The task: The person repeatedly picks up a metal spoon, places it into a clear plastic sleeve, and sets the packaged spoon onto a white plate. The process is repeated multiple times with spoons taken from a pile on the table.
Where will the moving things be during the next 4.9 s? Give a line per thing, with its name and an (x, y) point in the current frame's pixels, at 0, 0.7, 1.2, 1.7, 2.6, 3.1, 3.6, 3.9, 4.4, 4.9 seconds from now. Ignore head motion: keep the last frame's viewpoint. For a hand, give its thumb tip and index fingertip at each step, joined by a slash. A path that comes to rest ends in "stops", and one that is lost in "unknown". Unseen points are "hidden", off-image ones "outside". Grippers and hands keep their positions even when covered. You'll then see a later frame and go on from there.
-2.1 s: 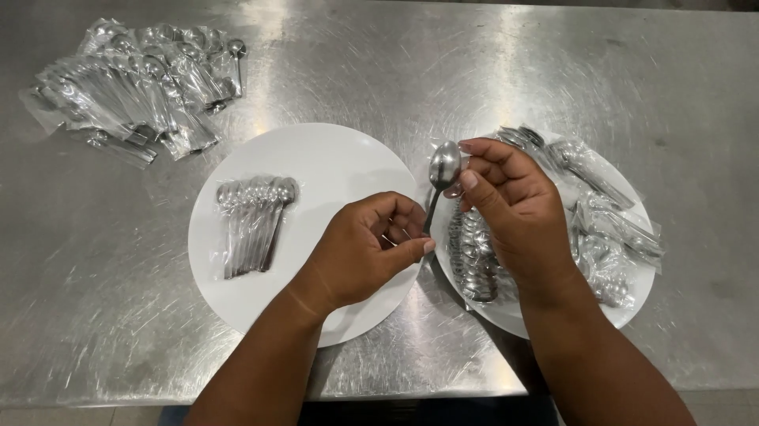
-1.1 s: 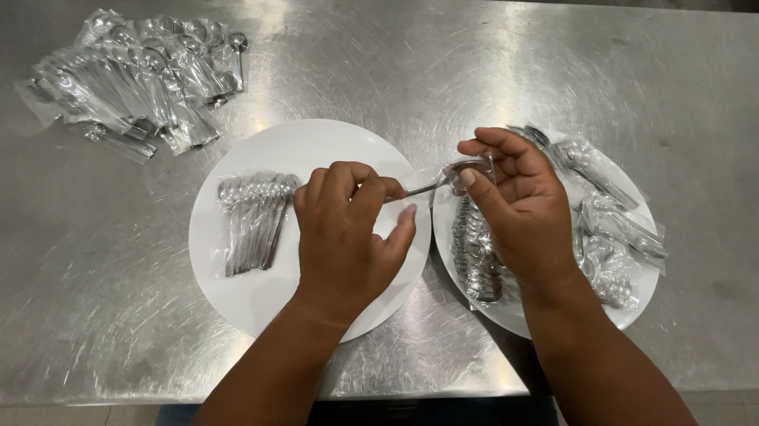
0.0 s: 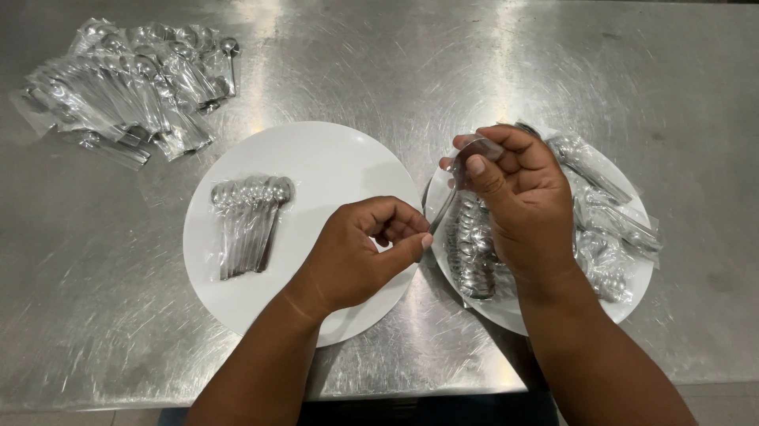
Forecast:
metal spoon in clear plastic sleeve: (449, 199) (443, 202) (448, 207) (450, 201) (444, 187) (452, 199) (454, 217) (452, 214) (444, 198) (413, 180)
left hand: (428, 241)/(427, 238) (420, 241)/(424, 238) (417, 250)/(433, 247) (419, 238)/(439, 232) (420, 236)/(420, 227) (430, 252)/(432, 235) (428, 269)/(451, 237) (425, 254)/(450, 229) (421, 236)/(427, 229) (386, 193)/(389, 183)
right hand: (474, 162)/(482, 137) (476, 175)/(467, 138) (484, 189)/(476, 145) (473, 176)/(483, 131) (470, 166)/(472, 126) (500, 176)/(487, 125) (484, 174)/(485, 160) (475, 167)/(486, 146) (476, 164)/(491, 145) (471, 164)/(478, 141)

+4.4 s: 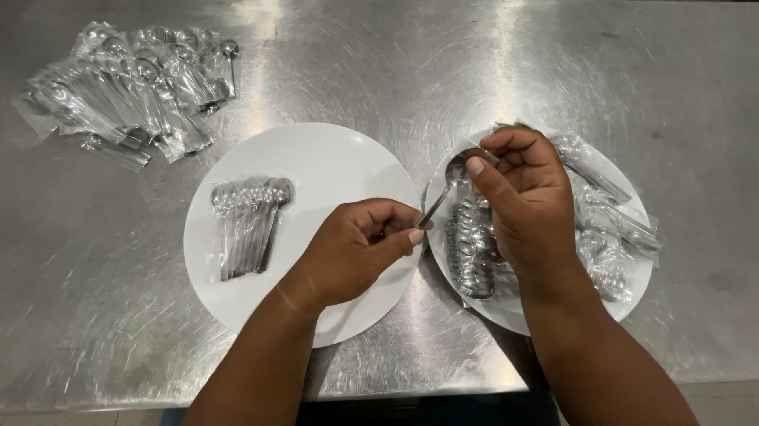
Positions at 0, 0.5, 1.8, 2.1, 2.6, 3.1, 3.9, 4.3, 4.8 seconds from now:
metal spoon in clear plastic sleeve: (441, 198) (410, 180) (430, 222) (381, 193) (276, 217) (283, 220) (283, 213) (287, 211) (287, 194)
left hand: (419, 236)/(425, 229) (384, 193)/(386, 184) (420, 247)/(413, 224) (371, 214)/(374, 197) (269, 230)/(265, 225) (264, 226)/(250, 233) (271, 219)/(249, 224) (273, 207)/(243, 218) (283, 188)/(273, 191)
right hand: (473, 164)/(488, 145) (468, 164)/(475, 141) (476, 184)/(475, 176) (469, 160)/(470, 142) (447, 172)/(443, 159) (446, 177)/(442, 161) (444, 179)/(439, 169) (445, 178)/(439, 172) (442, 185)/(432, 179)

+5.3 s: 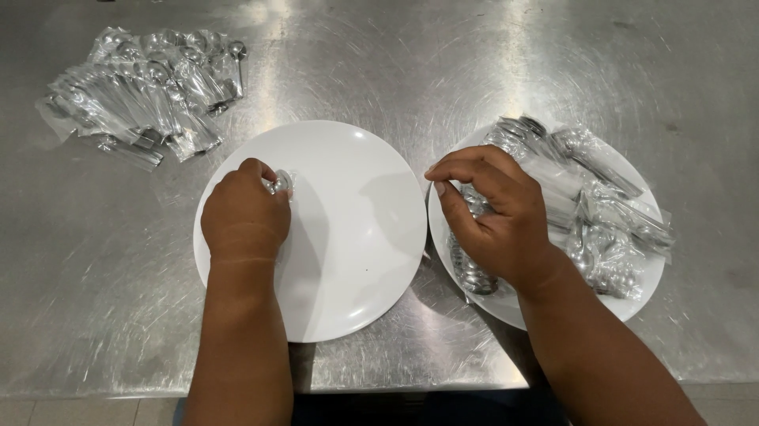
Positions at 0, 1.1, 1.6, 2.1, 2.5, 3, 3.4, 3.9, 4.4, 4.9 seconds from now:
metal spoon in clear plastic sleeve: (285, 189) (281, 223) stops
metal spoon in clear plastic sleeve: hidden hidden hidden (524, 252) (524, 252) (507, 246) (507, 249) (506, 244) (509, 216) (447, 220)
left hand: (280, 190)/(271, 185) (399, 253)/(387, 244) (375, 202)/(364, 206) (380, 201)/(370, 201) (380, 203)/(373, 205) (384, 206)/(375, 208) (383, 208)/(376, 210) (386, 208)/(377, 212) (392, 216)/(384, 219) (435, 269)/(426, 265)
right hand: (445, 182)/(433, 176) (417, 200)/(411, 187) (432, 200)/(427, 191) (508, 166)/(499, 161) (523, 164)/(520, 162) (494, 261)/(497, 240) (498, 263)/(490, 240) (498, 258)/(494, 245) (511, 208)/(484, 198) (467, 180)/(472, 153)

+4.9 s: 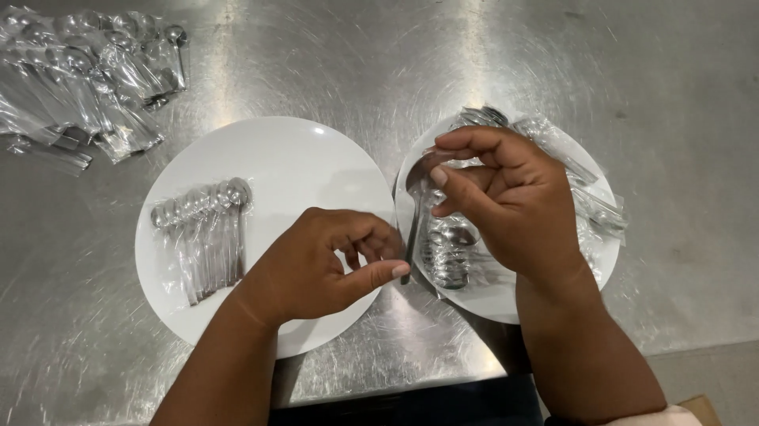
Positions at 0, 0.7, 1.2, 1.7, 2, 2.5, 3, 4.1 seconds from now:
metal spoon in clear plastic sleeve: (416, 218) (377, 184) (371, 174) (380, 175) (383, 173) (383, 171) (380, 176) (392, 201)
left hand: (406, 270)/(397, 265) (335, 191)/(341, 194) (324, 176)/(314, 171) (351, 215)/(321, 211) (350, 214)/(325, 194) (334, 199)/(317, 177) (335, 201)/(319, 177) (376, 246)/(384, 209)
right hand: (436, 175)/(439, 146) (428, 175)/(426, 144) (432, 169)/(427, 142) (455, 153)/(461, 158) (462, 151)/(469, 155) (463, 144)/(478, 113) (435, 163)/(439, 143) (440, 169)/(430, 154)

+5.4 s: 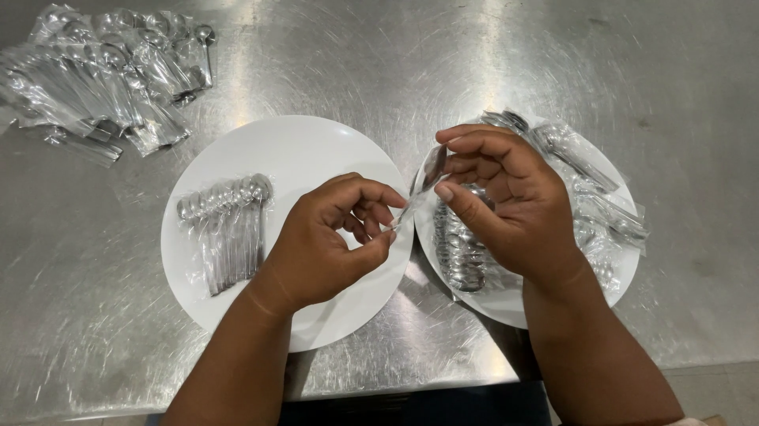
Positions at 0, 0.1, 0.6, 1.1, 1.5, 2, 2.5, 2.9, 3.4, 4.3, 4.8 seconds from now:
left hand: (390, 235)/(403, 210) (389, 233)/(405, 209) (387, 230)/(406, 208) (383, 229)/(402, 206) (381, 229)/(402, 208) (383, 228)/(401, 205) (386, 230)/(401, 202) (393, 235)/(402, 196) (404, 237)/(403, 195) stops
right hand: (441, 187)/(453, 146) (443, 188)/(454, 146) (437, 191)/(452, 149) (439, 191)/(455, 152) (439, 187)/(451, 148) (440, 183)/(455, 148) (445, 180)/(453, 143) (440, 177)/(451, 139) (441, 180)/(452, 137) (451, 176)/(448, 139) (451, 177)/(449, 139)

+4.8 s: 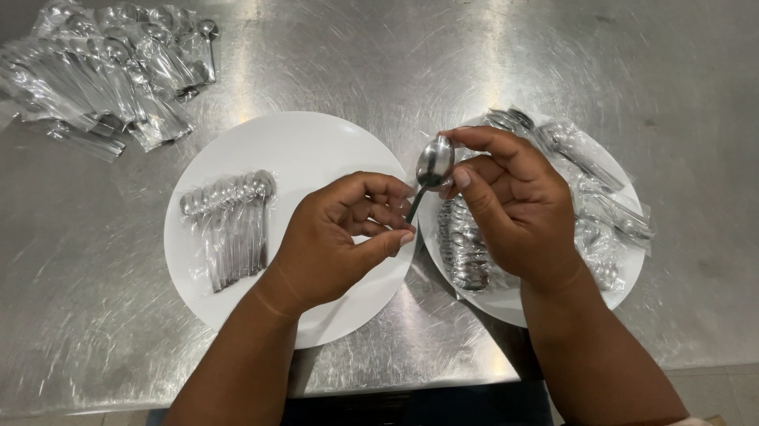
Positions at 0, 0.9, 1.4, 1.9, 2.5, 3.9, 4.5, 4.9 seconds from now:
metal spoon in clear plastic sleeve: (422, 191) (395, 176) (355, 158) (354, 157) (356, 158) (358, 162) (360, 162) (380, 185)
left hand: (412, 237)/(411, 198) (372, 206)/(362, 152) (320, 161)/(260, 98) (318, 158)/(271, 100) (319, 159)/(279, 105) (325, 163)/(295, 113) (326, 164)/(294, 113) (362, 195)/(338, 176)
right hand: (458, 175)/(456, 136) (454, 173)/(460, 140) (437, 186)/(438, 166) (435, 184)/(438, 168) (434, 185)/(439, 166) (435, 182)/(441, 163) (437, 180)/(444, 160) (457, 170)/(458, 171)

